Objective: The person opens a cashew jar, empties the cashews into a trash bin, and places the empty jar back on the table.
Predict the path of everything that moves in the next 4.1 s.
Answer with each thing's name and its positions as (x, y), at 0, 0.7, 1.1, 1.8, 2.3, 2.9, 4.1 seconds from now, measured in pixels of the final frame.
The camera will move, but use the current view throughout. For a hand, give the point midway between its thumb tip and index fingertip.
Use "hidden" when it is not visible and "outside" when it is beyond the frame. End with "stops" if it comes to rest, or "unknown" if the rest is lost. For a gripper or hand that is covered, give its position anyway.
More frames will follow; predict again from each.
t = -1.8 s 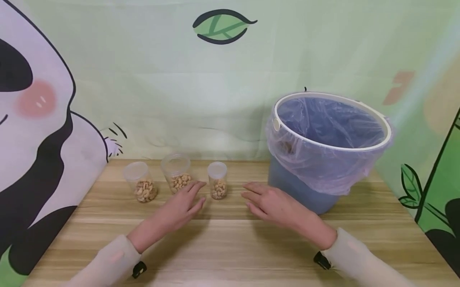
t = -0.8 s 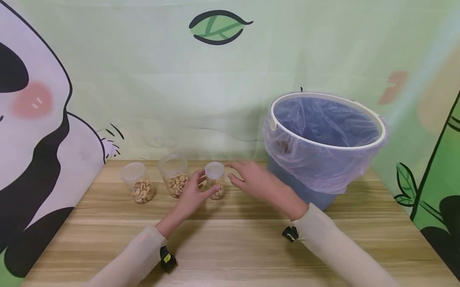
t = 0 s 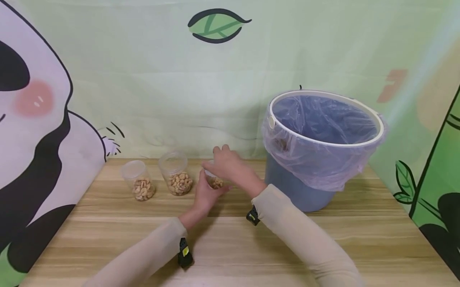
left hand: (219, 172) (218, 177) (223, 178) (225, 184) stops
right hand: (209, 158) (208, 167) (212, 169) (208, 172) (209, 164) (209, 170) (208, 166)

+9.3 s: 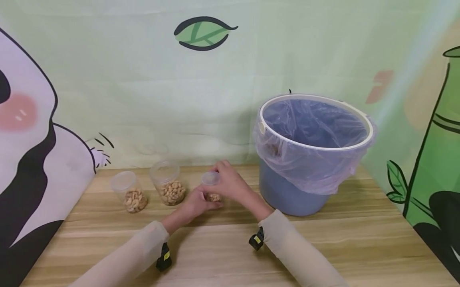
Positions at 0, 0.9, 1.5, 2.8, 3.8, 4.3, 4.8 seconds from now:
small clear cashew jar: (212, 191) (212, 190) (212, 190) (202, 197) (200, 201) stops
small translucent jar lid: (211, 178) (215, 176) (219, 179) (226, 188) (226, 199) stops
left hand: (220, 190) (219, 188) (219, 191) (211, 199) stops
right hand: (205, 177) (211, 176) (214, 178) (221, 184) (224, 195) stops

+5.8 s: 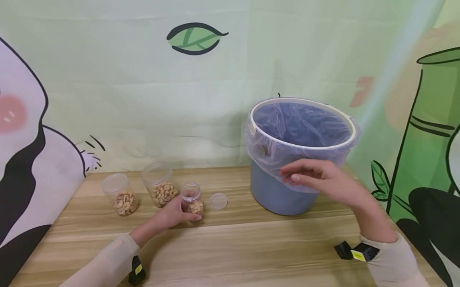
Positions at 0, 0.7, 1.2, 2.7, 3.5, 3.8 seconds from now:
small clear cashew jar: (193, 202) (192, 201) (193, 201) (223, 149) (226, 109) (217, 99)
left hand: (201, 202) (201, 202) (201, 201) (227, 151) (225, 119) (217, 109)
right hand: (281, 174) (329, 154) (333, 146) (328, 136) stops

